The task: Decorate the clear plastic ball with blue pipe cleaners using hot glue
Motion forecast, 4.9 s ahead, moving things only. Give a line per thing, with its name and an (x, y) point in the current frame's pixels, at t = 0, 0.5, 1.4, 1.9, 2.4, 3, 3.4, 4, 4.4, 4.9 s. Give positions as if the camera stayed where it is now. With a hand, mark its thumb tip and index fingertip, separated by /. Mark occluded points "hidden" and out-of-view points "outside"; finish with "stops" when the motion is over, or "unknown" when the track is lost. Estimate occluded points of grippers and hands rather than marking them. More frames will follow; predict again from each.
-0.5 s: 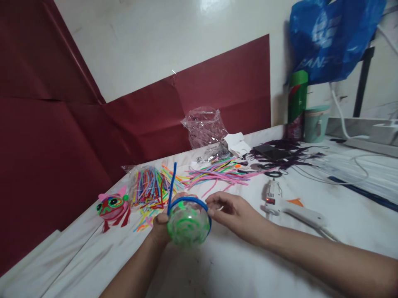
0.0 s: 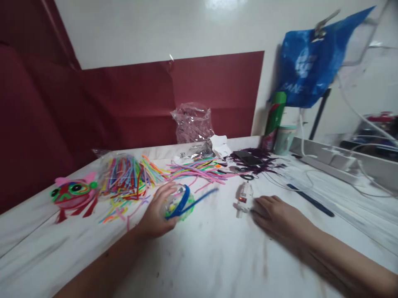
clear plastic ball wrapped with blue pipe cleaner: (179, 203) (171, 198) stops
white hot glue gun: (248, 201) (248, 195) (234, 210) (225, 219) (226, 216) (227, 220) stops
left hand: (177, 216)/(177, 190) (171, 213)/(165, 186) (169, 214)/(167, 188) stops
right hand: (255, 213)/(256, 209) (244, 201)/(237, 206) unknown

